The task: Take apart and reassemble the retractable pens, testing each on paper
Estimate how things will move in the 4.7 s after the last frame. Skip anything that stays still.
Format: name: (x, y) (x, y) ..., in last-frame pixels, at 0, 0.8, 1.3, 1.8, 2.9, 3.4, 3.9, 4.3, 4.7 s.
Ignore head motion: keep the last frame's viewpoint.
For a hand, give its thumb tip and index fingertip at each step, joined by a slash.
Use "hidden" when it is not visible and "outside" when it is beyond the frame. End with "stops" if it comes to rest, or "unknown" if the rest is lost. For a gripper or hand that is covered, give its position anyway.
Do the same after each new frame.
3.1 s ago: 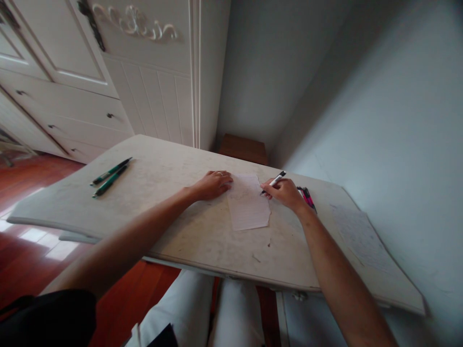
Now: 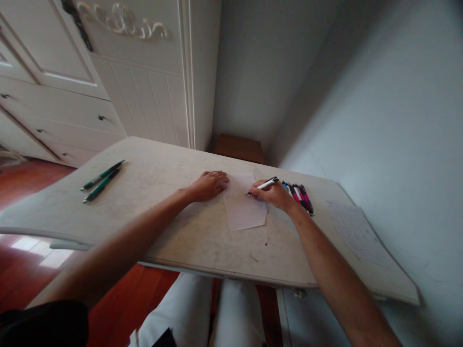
white retractable pen with black grip: (263, 186) (258, 189) (256, 191) (254, 193) (256, 186) (254, 185) (250, 185) (256, 179) (255, 182)
right hand: (250, 190)/(251, 194) (244, 196)/(244, 198) (243, 198)/(243, 198) (240, 200)/(239, 199) (243, 190)/(243, 195) (246, 184)/(249, 197) (247, 187)/(255, 160) (254, 180)/(263, 157) (253, 180)/(263, 162)

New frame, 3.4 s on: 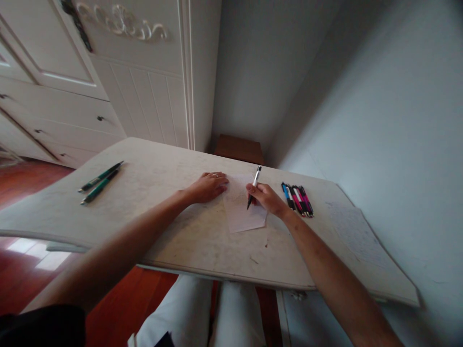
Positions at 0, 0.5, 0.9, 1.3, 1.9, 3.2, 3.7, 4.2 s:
white retractable pen with black grip: (254, 187) (250, 186) (256, 180) (255, 183) (258, 180) (331, 167) (324, 190) (312, 200)
right hand: (246, 185)/(249, 198) (247, 189)/(255, 161) (254, 182)/(263, 158) (253, 182)/(263, 163) (254, 178)/(263, 164) (319, 165)/(309, 171) (315, 191)/(327, 183) (314, 199)/(310, 201)

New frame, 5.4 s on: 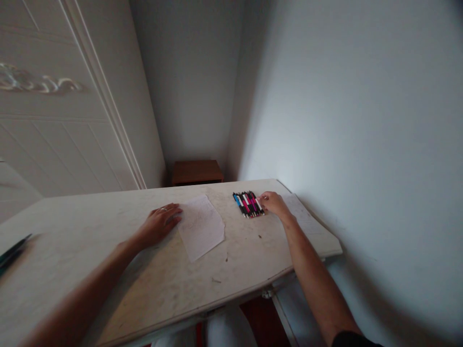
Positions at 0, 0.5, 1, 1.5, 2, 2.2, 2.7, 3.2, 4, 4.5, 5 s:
green retractable pen with black grip: (9, 261) (9, 261) (9, 261) outside (54, 260) (138, 236) (170, 223) (165, 226) (168, 222) stops
left hand: (179, 217)/(182, 212) (177, 217)/(183, 210) (78, 248)/(88, 234) outside (45, 219)/(51, 224) (141, 206)/(144, 208) (169, 202)/(175, 197) (164, 200)/(171, 195) (165, 202)/(172, 196) stops
right hand: (259, 199)/(259, 202) (245, 197)/(244, 198) (223, 226)/(225, 230) (220, 229)/(225, 235) (219, 230)/(225, 236) (219, 230)/(225, 236) (217, 230)/(223, 237) (218, 221)/(222, 228) (188, 209)/(189, 215) (190, 209)/(188, 216) (189, 212)/(189, 219)

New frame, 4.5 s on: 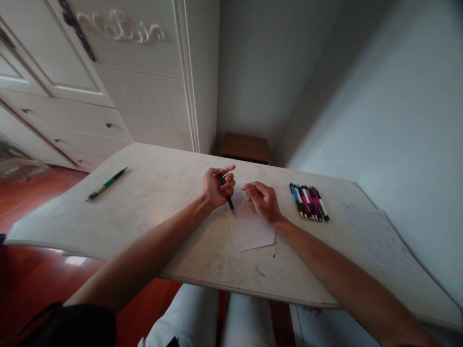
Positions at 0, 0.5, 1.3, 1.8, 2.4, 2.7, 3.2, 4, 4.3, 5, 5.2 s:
green retractable pen with black grip: (227, 194) (226, 194) (227, 196) (226, 195) (231, 192) (240, 191) (239, 186) (230, 184) (234, 179) (246, 191) (246, 190)
left hand: (224, 171)/(232, 166) (224, 171)/(232, 167) (225, 173)/(232, 167) (224, 171)/(231, 166) (224, 169)/(234, 165) (230, 177)/(241, 167) (239, 174)/(242, 167) (219, 158)/(226, 169) (232, 165)/(234, 163) (251, 199)/(252, 190) (252, 196)/(252, 192)
right hand: (247, 186)/(241, 192) (246, 189)/(242, 196) (242, 194)/(240, 200) (242, 194)/(239, 200) (248, 190)/(244, 195) (243, 193)/(243, 193) (238, 199)/(246, 189) (240, 197)/(242, 206) (244, 192)/(243, 202) (258, 179)/(258, 193) (259, 178)/(262, 195)

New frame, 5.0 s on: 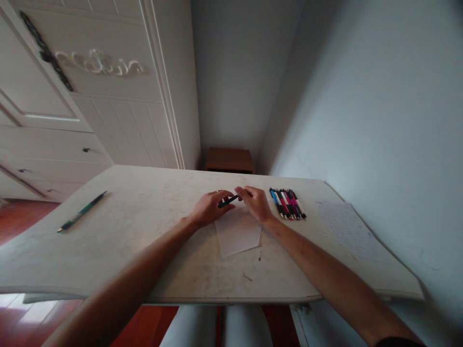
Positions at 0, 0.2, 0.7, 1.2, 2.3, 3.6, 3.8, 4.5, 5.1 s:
green retractable pen with black grip: (229, 200) (228, 199) (226, 200) (227, 201) (226, 197) (223, 186) (222, 187) (220, 187) (218, 188)
small metal pen tip cone: hidden hidden hidden hidden hidden hidden hidden (239, 189) (251, 186)
left hand: (234, 208)/(234, 199) (234, 204)/(234, 200) (234, 203)/(229, 212) (232, 202)/(234, 210) (227, 196)/(228, 205) (214, 175)/(208, 188) (214, 176)/(208, 188) (212, 175)/(207, 188) (216, 178)/(210, 187)
right hand: (237, 188)/(241, 201) (238, 187)/(243, 202) (238, 188)/(242, 204) (236, 190)/(238, 203) (237, 189)/(239, 198) (245, 183)/(238, 191) (239, 187)/(238, 192) (237, 191)/(239, 189) (254, 188)/(247, 189)

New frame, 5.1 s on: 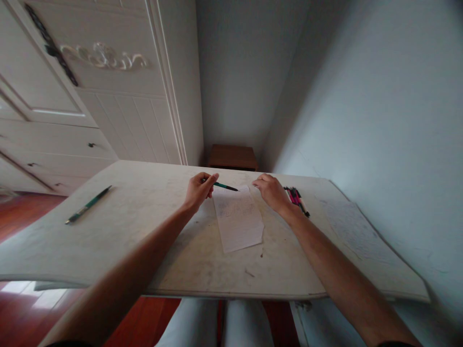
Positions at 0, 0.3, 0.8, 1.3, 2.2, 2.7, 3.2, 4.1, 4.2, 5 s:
green retractable pen with black grip: (221, 185) (221, 186) (222, 185) (226, 186) (229, 186) (232, 184) (231, 183) (231, 185) stops
left hand: (219, 175)/(213, 184) (221, 176)/(215, 183) (220, 175)/(214, 182) (225, 179)/(219, 183) (224, 181)/(221, 192) (221, 175)/(221, 184) (214, 171)/(210, 183) (223, 177)/(219, 187) stops
right hand: (257, 186)/(250, 186) (255, 193)/(249, 194) (248, 195)/(244, 183) (239, 192)/(236, 192) (242, 191)/(239, 197) (241, 190)/(239, 191) (240, 191)/(240, 188) (242, 187)/(241, 197) stops

